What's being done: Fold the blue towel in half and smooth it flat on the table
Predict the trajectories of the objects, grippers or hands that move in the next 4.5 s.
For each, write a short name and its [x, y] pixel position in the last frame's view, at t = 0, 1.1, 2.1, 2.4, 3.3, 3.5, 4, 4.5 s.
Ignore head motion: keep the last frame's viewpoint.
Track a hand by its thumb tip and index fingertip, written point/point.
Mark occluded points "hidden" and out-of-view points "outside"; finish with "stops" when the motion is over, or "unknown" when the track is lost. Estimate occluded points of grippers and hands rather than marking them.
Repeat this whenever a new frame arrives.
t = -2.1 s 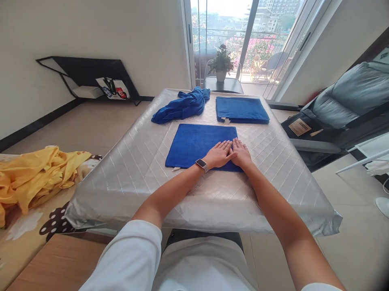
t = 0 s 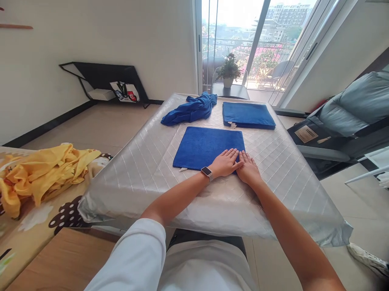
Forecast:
left hand: [242, 162]/[239, 152] [192, 162]/[188, 151] [207, 165]/[202, 153] [189, 163]/[182, 151] [189, 165]/[182, 153] [205, 166]/[200, 153] [235, 155]/[231, 146] [197, 145]/[191, 139]
right hand: [236, 162]/[240, 153] [235, 172]/[241, 162] [235, 174]/[240, 162] [235, 174]/[240, 162] [235, 152]/[240, 146] stops

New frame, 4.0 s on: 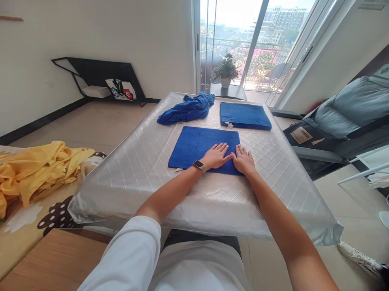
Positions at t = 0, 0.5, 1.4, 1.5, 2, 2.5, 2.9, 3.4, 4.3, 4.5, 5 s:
left hand: [231, 155]/[228, 146] [194, 145]/[188, 138] [191, 146]/[184, 139] [192, 144]/[185, 137] [243, 150]/[238, 142] [204, 138]/[197, 134] [195, 136]/[188, 133] [188, 136]/[180, 132] [237, 139]/[234, 135] [222, 136]/[218, 132] [196, 132]/[188, 128]
right hand: [233, 153]/[237, 146] [232, 153]/[237, 146] [231, 144]/[235, 139] [231, 144]/[235, 138] [233, 148]/[234, 139] [231, 144]/[236, 139] [231, 144]/[236, 139] [229, 136]/[234, 132] stops

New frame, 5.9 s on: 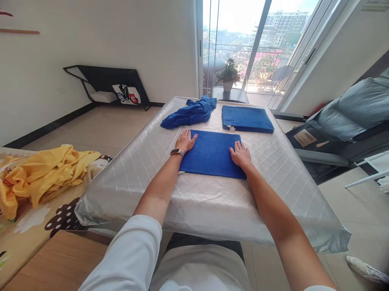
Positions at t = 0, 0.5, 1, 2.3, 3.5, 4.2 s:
left hand: [196, 135]/[190, 131] [232, 145]/[232, 138] [224, 146]/[219, 139] [195, 142]/[188, 136] [209, 136]/[202, 131] [199, 135]/[192, 131]

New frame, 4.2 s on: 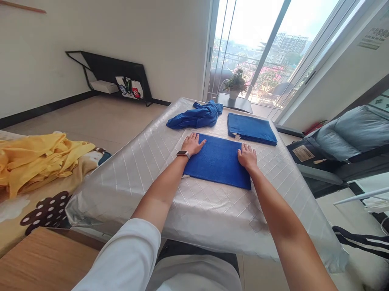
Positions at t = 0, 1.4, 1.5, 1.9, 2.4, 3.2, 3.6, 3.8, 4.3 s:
right hand: [239, 150]/[242, 145] [235, 158]/[239, 152] [235, 158]/[239, 152] [237, 162]/[238, 153] [235, 158]/[240, 152] [237, 159]/[241, 152] [238, 177]/[241, 167] [238, 180]/[241, 170] [239, 181]/[241, 171]

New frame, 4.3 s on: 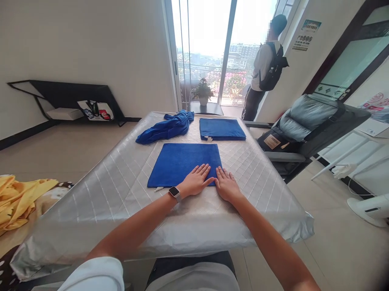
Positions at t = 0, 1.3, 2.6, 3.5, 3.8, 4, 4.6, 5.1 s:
left hand: [213, 179]/[211, 167] [167, 183]/[167, 172] [178, 167]/[173, 159] [167, 171]/[160, 163] [165, 169]/[157, 161] [192, 170]/[188, 161] [206, 157]/[202, 151] [176, 156]/[168, 150]
right hand: [215, 179]/[216, 169] [210, 166]/[215, 158] unknown

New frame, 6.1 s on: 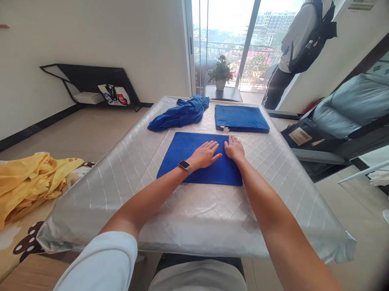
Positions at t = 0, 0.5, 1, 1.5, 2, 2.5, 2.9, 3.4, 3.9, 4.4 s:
flat blue towel: [201, 157] [201, 157] [201, 157] [201, 157] [203, 156] [201, 153] [206, 161] [219, 183] [240, 135] [243, 97]
left hand: [221, 154]/[219, 144] [204, 140]/[198, 135] [180, 139]/[178, 134] [175, 190]/[175, 181] [185, 182]/[176, 177] [171, 178]/[173, 178] [163, 182]/[167, 178] [137, 171]/[152, 164] [209, 93]/[206, 97] [224, 107]/[224, 107]
right hand: [226, 142]/[231, 136] [225, 142]/[230, 136] [229, 145]/[226, 140] [236, 187]/[235, 189] [237, 175]/[236, 176] [237, 169]/[236, 168] [256, 174]/[251, 170] [339, 189]/[318, 173] [286, 95]/[288, 95] [278, 102]/[277, 103]

